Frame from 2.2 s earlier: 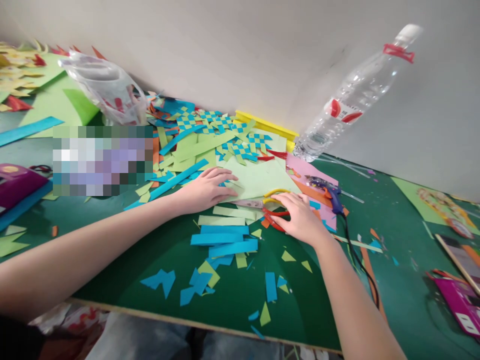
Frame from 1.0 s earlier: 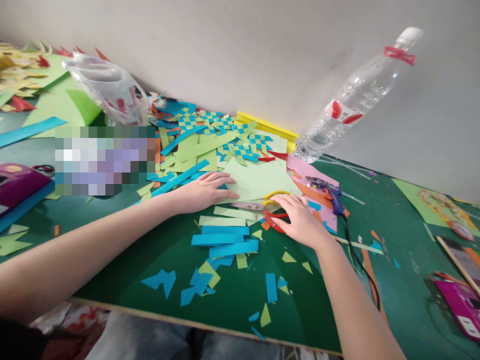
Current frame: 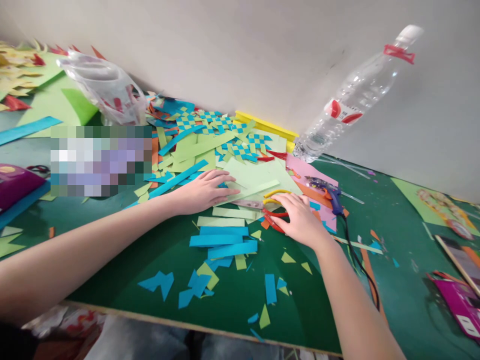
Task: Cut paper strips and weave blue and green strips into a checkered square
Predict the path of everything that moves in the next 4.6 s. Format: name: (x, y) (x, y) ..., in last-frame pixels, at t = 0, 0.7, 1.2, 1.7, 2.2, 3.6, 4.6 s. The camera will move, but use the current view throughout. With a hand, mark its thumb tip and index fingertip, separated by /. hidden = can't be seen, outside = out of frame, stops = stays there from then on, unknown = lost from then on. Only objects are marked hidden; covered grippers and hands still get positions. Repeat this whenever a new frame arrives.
left hand: (226, 199)/(239, 193) (217, 194)/(237, 198) (214, 194)/(237, 198) (212, 194)/(236, 198) (220, 199)/(237, 198) (222, 194)/(235, 199) (219, 193)/(235, 199)

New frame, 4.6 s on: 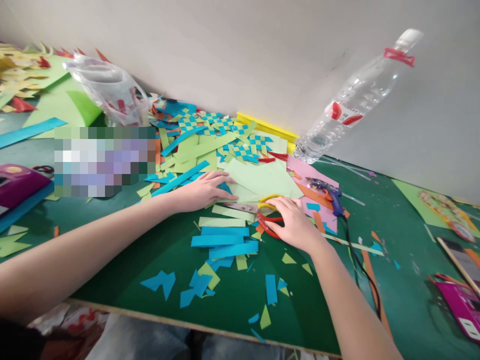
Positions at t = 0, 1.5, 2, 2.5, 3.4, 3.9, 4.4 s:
scissors with red and yellow handles: (259, 209) (289, 186) (290, 185) (284, 191) stops
long pale green paper strip: (251, 193) (251, 193) (251, 193) (247, 190) (232, 180) (200, 174) (199, 184)
pale green paper strip: hidden (255, 200) (255, 200) (255, 200) (258, 194) (262, 190) (262, 192)
left hand: (220, 194)/(236, 200) (225, 198)/(228, 198) (217, 180)/(218, 184) (218, 181)/(216, 182) (207, 168)/(203, 166) (186, 157)/(191, 148) (190, 159)/(190, 151)
right hand: (268, 219)/(264, 206) (286, 198)/(300, 189) (290, 196)/(301, 188) (290, 199)/(293, 190) (283, 201)/(280, 202) (288, 200)/(287, 207) (285, 201)/(290, 213)

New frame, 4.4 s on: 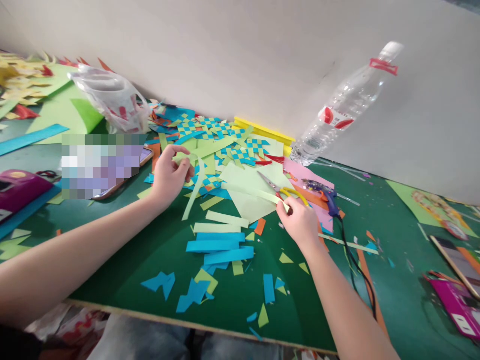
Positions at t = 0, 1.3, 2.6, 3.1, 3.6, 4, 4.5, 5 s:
long pale green paper strip: (197, 186) (199, 173) (194, 171) stops
pale green paper strip: (259, 194) (266, 195) (256, 192) (254, 195) (248, 203) (249, 210) stops
left hand: (189, 163)/(189, 155) (207, 173)/(211, 166) (229, 209)/(247, 203) (237, 218)/(247, 204) (232, 207)/(238, 201) (235, 208)/(235, 202) (233, 206)/(234, 195) (234, 210)/(232, 205)
right hand: (281, 202)/(285, 214) (280, 202)/(281, 208) (261, 217)/(254, 209) (247, 230)/(242, 204) (249, 224)/(261, 198) (249, 224)/(254, 208) (261, 213)/(258, 208) (263, 212)/(260, 208)

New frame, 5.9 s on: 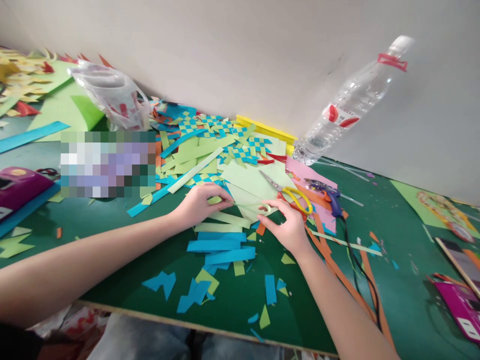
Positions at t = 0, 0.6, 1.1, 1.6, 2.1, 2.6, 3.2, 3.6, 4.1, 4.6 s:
pale green paper strip: (250, 206) (249, 204) (248, 204) (248, 204) (250, 202) (259, 193) (259, 188) (262, 192) (268, 193) (273, 191)
blue paper strip: (214, 245) (214, 245) (214, 245) (214, 245) (214, 245) (214, 245) (215, 245) (230, 216) (232, 195) (222, 195)
left hand: (233, 203)/(231, 204) (232, 201)/(230, 201) (232, 200)/(229, 200) (232, 200)/(229, 200) (231, 200)/(231, 193) (208, 255)/(207, 236) (205, 249)/(203, 242) (224, 218)/(216, 219) (227, 198)/(224, 200) (224, 197)/(226, 195)
right hand: (260, 215)/(262, 205) (266, 210)/(263, 208) (267, 210)/(262, 210) (265, 210)/(263, 207) (270, 207)/(267, 206) (277, 203)/(274, 201) (277, 202)/(275, 200) (282, 201)/(280, 198) (289, 199)/(287, 198) (287, 200)/(286, 196)

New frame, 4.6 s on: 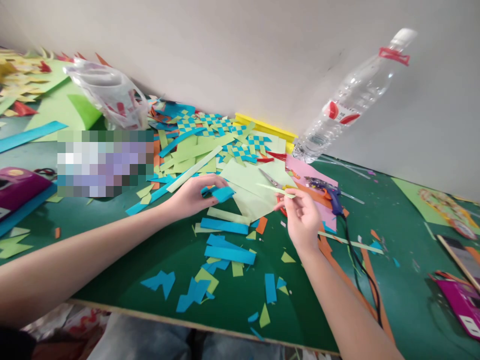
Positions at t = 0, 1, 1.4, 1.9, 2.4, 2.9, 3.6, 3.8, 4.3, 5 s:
pale green paper strip: (273, 189) (271, 185) (272, 189) (275, 182) (276, 179) (276, 178) (271, 197) stops
blue paper strip: (221, 194) (230, 179) (222, 173) (221, 173) (226, 174) (230, 177) stops
left hand: (223, 195)/(225, 193) (226, 206)/(229, 172) (227, 196)/(225, 165) (223, 189)/(222, 171) (225, 189)/(221, 184) (224, 186)/(221, 188) stops

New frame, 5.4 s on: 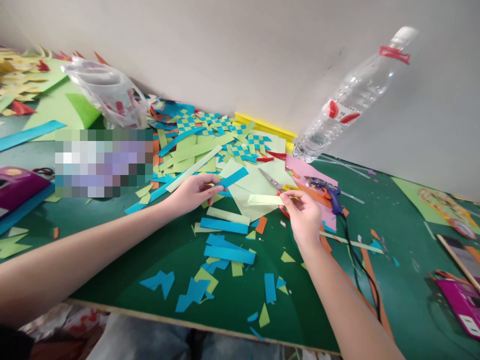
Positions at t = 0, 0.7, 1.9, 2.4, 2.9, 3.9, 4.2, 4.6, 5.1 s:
pale green paper strip: (265, 200) (269, 191) (282, 181) (270, 183) (272, 190) (275, 183) stops
blue paper strip: (231, 179) (230, 179) (221, 163) (221, 159) (229, 171) (238, 182) (239, 183) (234, 180) (234, 176)
left hand: (227, 188)/(221, 190) (225, 187)/(222, 190) (217, 176)/(220, 176) (215, 174)/(218, 172) (220, 181)/(221, 177) (227, 187)/(223, 185) (225, 182)/(221, 186) (222, 179)/(222, 181) (222, 177)/(222, 178)
right hand: (282, 194)/(285, 196) (281, 196)/(286, 190) (289, 181)/(291, 178) (273, 170)/(272, 174) (275, 175)/(274, 186) (268, 179)/(272, 196) (270, 178)/(267, 191) (268, 178)/(265, 190) (265, 179)/(260, 181)

